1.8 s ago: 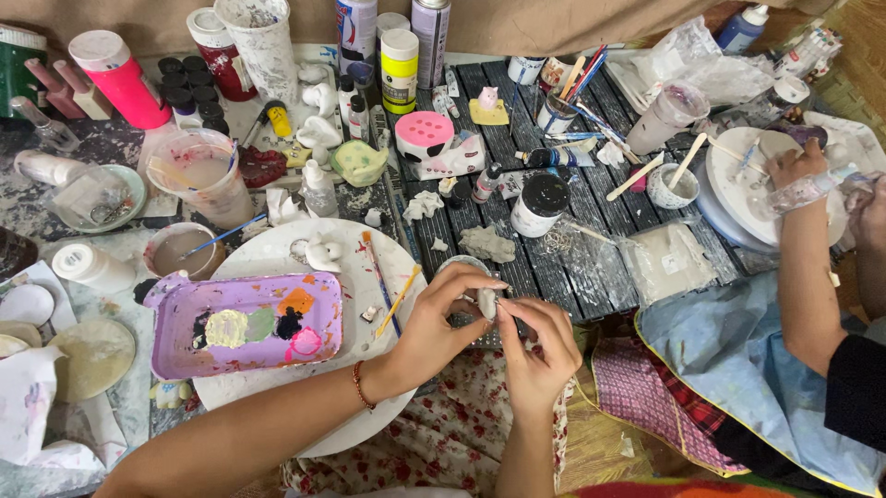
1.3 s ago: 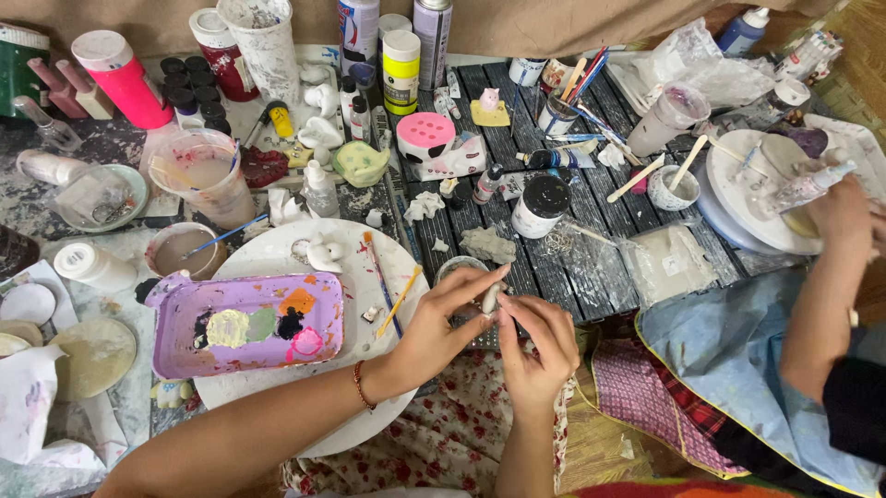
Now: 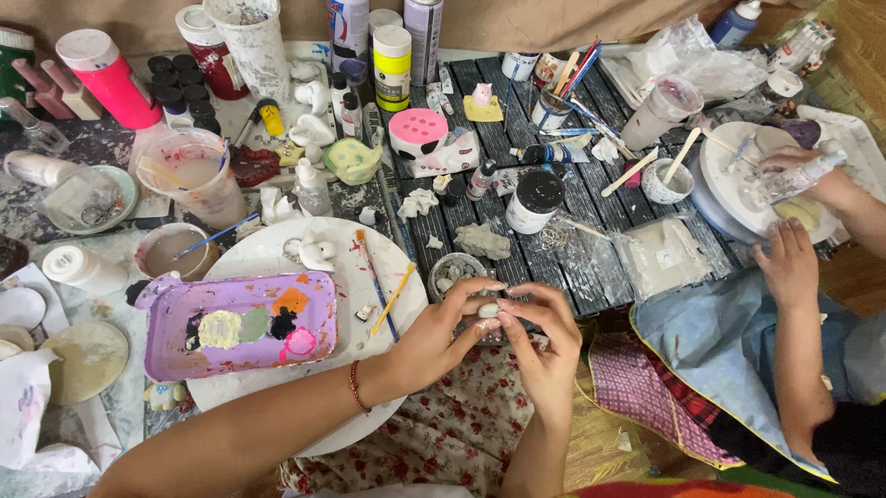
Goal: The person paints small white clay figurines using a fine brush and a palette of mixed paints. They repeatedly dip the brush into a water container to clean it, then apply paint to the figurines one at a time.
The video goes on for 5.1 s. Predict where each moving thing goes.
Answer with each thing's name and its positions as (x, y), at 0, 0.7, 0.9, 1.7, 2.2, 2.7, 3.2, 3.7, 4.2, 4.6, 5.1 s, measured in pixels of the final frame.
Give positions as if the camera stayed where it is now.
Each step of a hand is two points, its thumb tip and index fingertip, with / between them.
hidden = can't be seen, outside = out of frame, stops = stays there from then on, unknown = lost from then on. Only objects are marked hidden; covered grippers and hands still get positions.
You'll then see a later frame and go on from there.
left hand: (490, 324)/(493, 284) (484, 321)/(492, 270) (485, 321)/(493, 270) (484, 323)/(493, 271) (484, 329)/(493, 270) (485, 322)/(491, 263) (485, 325)/(490, 261) (488, 327)/(482, 251) (489, 312)/(493, 267) (487, 311)/(487, 268) (485, 314)/(486, 273)
right hand: (501, 317)/(506, 303) (504, 303)/(503, 298) (507, 302)/(501, 297) (505, 300)/(499, 294) (502, 302)/(497, 294) (504, 303)/(492, 291) (506, 303)/(491, 291) (472, 315)/(499, 292) (513, 307)/(518, 287) (502, 313)/(518, 303) (500, 315)/(512, 315)

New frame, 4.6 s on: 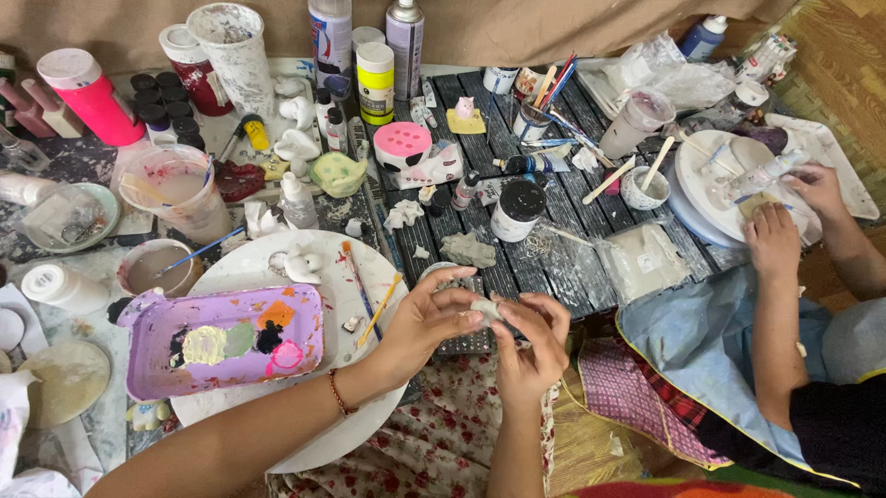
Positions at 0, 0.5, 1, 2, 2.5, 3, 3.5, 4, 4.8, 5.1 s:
small gray clay piece: (486, 311) (487, 313) (487, 313) (430, 237) (366, 242) (402, 310) (411, 343) (408, 362) (418, 428) (419, 425)
yellow sculpting tool: (379, 308) (379, 308) (379, 308) (379, 308) (379, 308) (519, 347) (490, 398) (495, 415) (501, 424) (513, 426)
left hand: (473, 316)/(472, 273) (471, 319)/(472, 279) (474, 321)/(471, 283) (419, 247)/(407, 197) (359, 252)/(369, 175) (396, 326)/(412, 240) (402, 358)/(415, 281) (399, 374)/(403, 343) (410, 419)/(413, 421) (410, 427)/(410, 417)
right hand: (488, 318)/(503, 308) (486, 319)/(497, 319) (491, 319)/(503, 316) (457, 310)/(449, 302) (393, 342)/(389, 329) (534, 351)/(525, 330) (486, 388)/(501, 370) (491, 399)/(501, 388) (484, 400)/(502, 394) (503, 404)/(512, 401)

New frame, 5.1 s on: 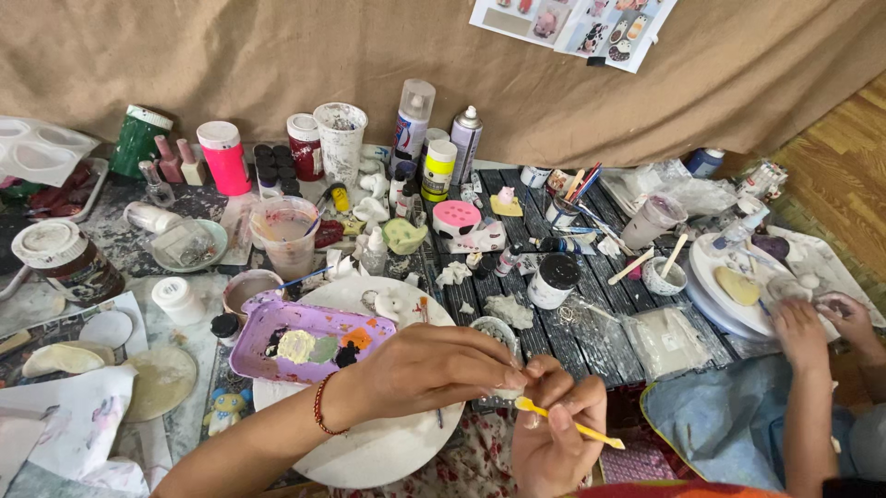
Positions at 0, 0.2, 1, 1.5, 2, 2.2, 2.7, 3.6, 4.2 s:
yellow sculpting tool: (569, 423) (562, 431) (570, 427) (564, 428) (568, 431) (568, 428) (569, 435) (566, 442) (571, 450)
left hand: (495, 400)/(507, 377) (497, 398)/(512, 381) (495, 393)/(516, 382) (494, 396)/(515, 381) (492, 390)/(518, 380) (494, 391)/(518, 380) (497, 397)/(513, 381) (498, 404)/(528, 384) (496, 412)/(529, 385)
right hand: (558, 409)/(562, 414) (549, 413)/(561, 415) (557, 411)/(565, 413) (545, 405)/(561, 408) (549, 411)/(566, 412) (549, 408)/(565, 409) (550, 416)/(566, 418) (547, 419)/(565, 424) (558, 426)/(570, 434)

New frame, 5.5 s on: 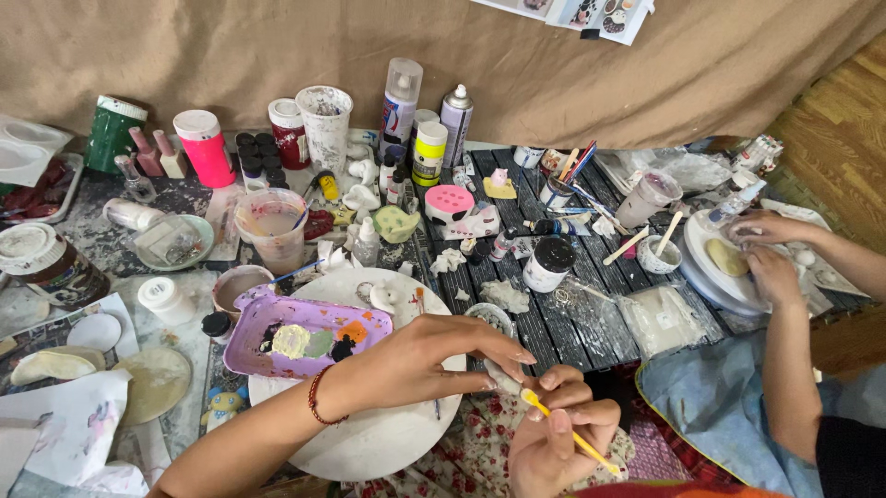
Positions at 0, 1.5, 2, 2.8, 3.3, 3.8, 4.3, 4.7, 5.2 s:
yellow sculpting tool: (570, 432) (554, 419) (564, 421) (560, 421) (553, 416) (560, 408) stops
left hand: (492, 388)/(523, 355) (484, 388)/(511, 366) (488, 389)/(511, 364) (484, 390)/(512, 365) (488, 385)/(511, 363) (492, 386)/(517, 355) (490, 389)/(518, 341) stops
right hand: (558, 413)/(569, 413) (540, 402)/(551, 406) (556, 405)/(566, 409) (554, 406)/(559, 407) (543, 404)/(553, 401) (555, 402)/(558, 398) stops

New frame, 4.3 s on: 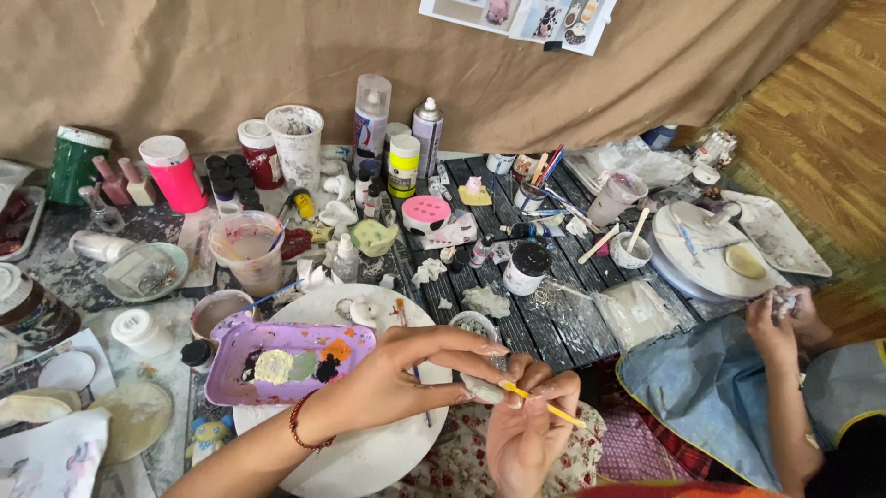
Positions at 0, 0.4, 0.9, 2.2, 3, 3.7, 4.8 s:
small gray clay piece: (482, 389) (485, 393) (486, 392) (480, 371) (493, 384) (507, 387) (503, 380)
yellow sculpting tool: (543, 405) (543, 401) (544, 403) (539, 383) (566, 407) (553, 419) (538, 416)
left hand: (473, 397)/(498, 347) (469, 397)/(500, 343) (473, 399)/(500, 343) (465, 382)/(486, 331) (478, 398)/(512, 355) (483, 395)/(526, 352) (473, 389)/(515, 343)
right hand: (538, 397)/(540, 396) (539, 396)/(542, 395) (541, 398)/(542, 396) (536, 378)/(532, 378) (558, 395)/(567, 393) (547, 398)/(559, 404) (534, 396)/(545, 403)

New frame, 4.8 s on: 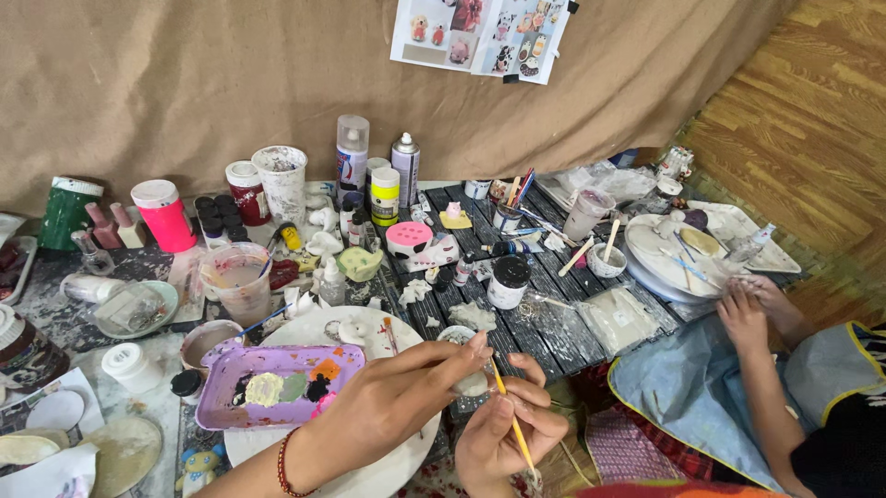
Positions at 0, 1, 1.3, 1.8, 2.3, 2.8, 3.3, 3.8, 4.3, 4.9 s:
small gray clay piece: (472, 382) (468, 390) (462, 388) (458, 389) (456, 387) (454, 380) (452, 374) (457, 371) (457, 373) (453, 360)
yellow sculpting tool: (514, 419) (523, 431) (502, 439) (517, 432) (509, 425) (508, 421) (513, 421) (517, 413) (513, 416) (531, 440)
left hand: (448, 394)/(478, 345) (454, 406)/(473, 349) (449, 402)/(460, 334) (444, 406)/(465, 334) (445, 401)/(469, 334) (443, 395)/(469, 327) (448, 391)/(455, 317) (449, 386)/(455, 312) (450, 388)/(461, 322) (445, 377)/(454, 318)
right hand: (508, 400)/(520, 407) (510, 427)/(525, 417) (488, 429)/(507, 427) (503, 423)/(518, 419) (491, 417)/(509, 411) (492, 410)/(507, 404) (496, 411)/(512, 405) (502, 404)/(515, 397) (495, 405)/(511, 400) (501, 414)/(507, 406)

